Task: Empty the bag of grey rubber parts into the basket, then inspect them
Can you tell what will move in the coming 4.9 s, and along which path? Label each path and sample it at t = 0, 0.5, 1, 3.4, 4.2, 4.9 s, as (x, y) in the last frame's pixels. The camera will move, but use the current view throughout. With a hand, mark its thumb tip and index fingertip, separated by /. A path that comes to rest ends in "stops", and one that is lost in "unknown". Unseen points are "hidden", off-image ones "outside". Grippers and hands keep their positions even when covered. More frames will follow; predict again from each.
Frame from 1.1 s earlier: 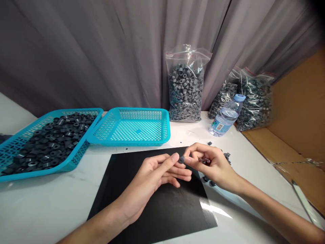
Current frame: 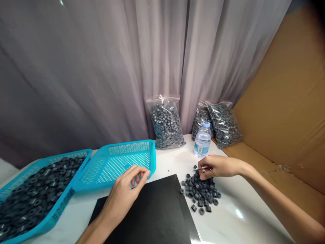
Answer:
pink thread snips: (204, 169) (169, 192) (161, 210) (176, 215) stops
full zip bag of grey rubber parts: (167, 124) (165, 124) (166, 127) outside (64, 233) (64, 225)
left hand: (150, 172)/(148, 178) (167, 119)/(156, 115) (172, 127)/(155, 122) outside/(15, 165) (22, 162)/(38, 157) (22, 163)/(35, 157)
right hand: (201, 177)/(204, 177) (170, 199)/(171, 194) (163, 216)/(160, 201) (89, 156)/(100, 158) (118, 137)/(122, 140) (117, 139)/(126, 141)

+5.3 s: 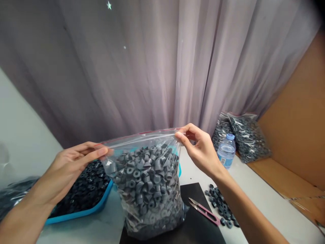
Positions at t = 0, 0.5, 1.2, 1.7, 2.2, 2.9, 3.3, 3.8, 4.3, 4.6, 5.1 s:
full zip bag of grey rubber parts: (150, 186) (151, 187) (155, 186) (154, 189) (155, 188) (155, 192) (154, 195) (152, 196) (154, 192) (155, 192) (154, 189)
left hand: (110, 148)/(107, 149) (114, 148)/(112, 150) (120, 147)/(123, 148) (135, 148)/(135, 146) (135, 149)/(132, 149) (153, 150)/(152, 145) (154, 150)/(154, 153) (152, 153)/(150, 153) (154, 151)/(152, 153) (154, 152)/(151, 150) (145, 152)/(140, 154)
right hand: (177, 132)/(180, 138) (169, 140)/(169, 142) (180, 139)/(177, 142) (171, 142)/(171, 142) (170, 145)/(174, 145) (169, 145)/(172, 147) (159, 148)/(163, 148) (158, 150)/(164, 153) (160, 151)/(167, 152) (161, 149)/(167, 152) (177, 147)/(181, 148)

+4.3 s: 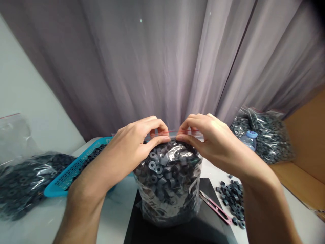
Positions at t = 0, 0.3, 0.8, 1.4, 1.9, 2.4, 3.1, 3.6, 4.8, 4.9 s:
full zip bag of grey rubber parts: (169, 180) (170, 179) (169, 176) (172, 175) (176, 179) stops
left hand: (170, 136)/(167, 138) (170, 137)/(166, 135) (159, 136)/(153, 138) (165, 137)/(157, 132) (178, 135)/(172, 140) (160, 133)/(155, 137) (154, 134)/(151, 138) (153, 133)/(147, 134) (156, 132)/(151, 131) (154, 132)/(148, 127)
right hand: (177, 137)/(183, 139) (179, 135)/(185, 139) (198, 134)/(200, 136) (200, 136)/(199, 133) (182, 136)/(186, 137) (182, 134)/(184, 139) (173, 135)/(180, 139) (170, 133)/(174, 138) (188, 137)/(188, 140) (185, 138)/(187, 141)

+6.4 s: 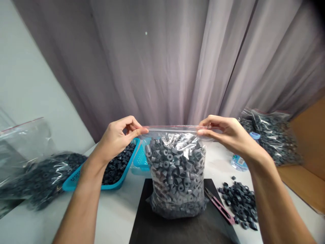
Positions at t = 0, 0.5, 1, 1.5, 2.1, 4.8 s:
full zip bag of grey rubber parts: (176, 173) (173, 177) (173, 180) (176, 182) (180, 174) (104, 121)
left hand: (149, 129)/(143, 133) (174, 139)/(171, 135) (176, 137)/(175, 142) (173, 142)/(171, 146) (150, 154)/(153, 134) (144, 150)/(143, 150)
right hand: (199, 132)/(199, 132) (194, 135)/(199, 139) (199, 136)/(205, 142) (189, 142)/(188, 137) (190, 132)/(192, 137) (262, 116)/(260, 119)

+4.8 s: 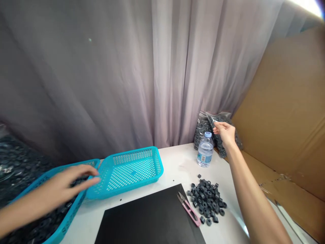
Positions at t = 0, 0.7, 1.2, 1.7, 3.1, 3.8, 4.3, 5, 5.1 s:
partly filled zip bag of grey rubber parts: (203, 128) (203, 127) (203, 130) (192, 101) (130, 199) (125, 200) (122, 202) (131, 194) (132, 194)
empty blue plastic basket: (128, 172) (139, 174) (138, 173) (138, 173) (146, 165) stops
left hand: (97, 182)/(99, 181) (170, 182)/(168, 170) (167, 180)/(167, 170) (171, 181)/(168, 167) (125, 214)/(142, 167) (118, 155)/(130, 162) (115, 152)/(130, 151) (133, 191)/(139, 167) (137, 196)/(142, 168)
right hand: (214, 121)/(214, 123) (198, 124)/(199, 120) (204, 115)/(205, 113) (203, 80)/(202, 84) (154, 134)/(155, 137) (155, 138)/(153, 139) (151, 139)/(149, 138) (153, 137)/(156, 137) (155, 136)/(158, 136)

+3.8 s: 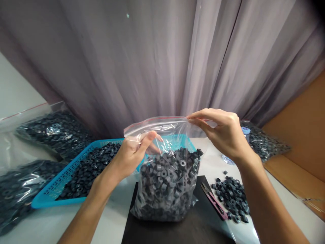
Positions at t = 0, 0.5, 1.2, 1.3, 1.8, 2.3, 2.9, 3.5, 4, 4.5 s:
partly filled zip bag of grey rubber parts: (167, 175) (165, 175) (166, 168) (167, 168) (168, 169) (168, 171) (169, 172) (170, 172) (170, 178) (172, 177)
empty blue plastic basket: (168, 146) (168, 146) (168, 146) (168, 146) (168, 146) (172, 146) (178, 149) (174, 159) stops
left hand: (155, 133)/(162, 142) (153, 129)/(164, 131) (164, 168)/(165, 148) (166, 174)/(168, 150) (165, 165)/(165, 150) (162, 162)/(162, 151) (164, 165)/(164, 151) (166, 166)/(167, 154) (169, 172)/(171, 159) (168, 176)/(170, 157)
right hand: (192, 121)/(188, 122) (188, 122)/(185, 121) (185, 120)/(188, 121) (186, 121)/(188, 121) (193, 119)/(193, 121) (188, 143)/(190, 143) (198, 155)/(194, 146) (197, 129)/(196, 125) (176, 133)/(174, 127) (182, 131)/(184, 131)

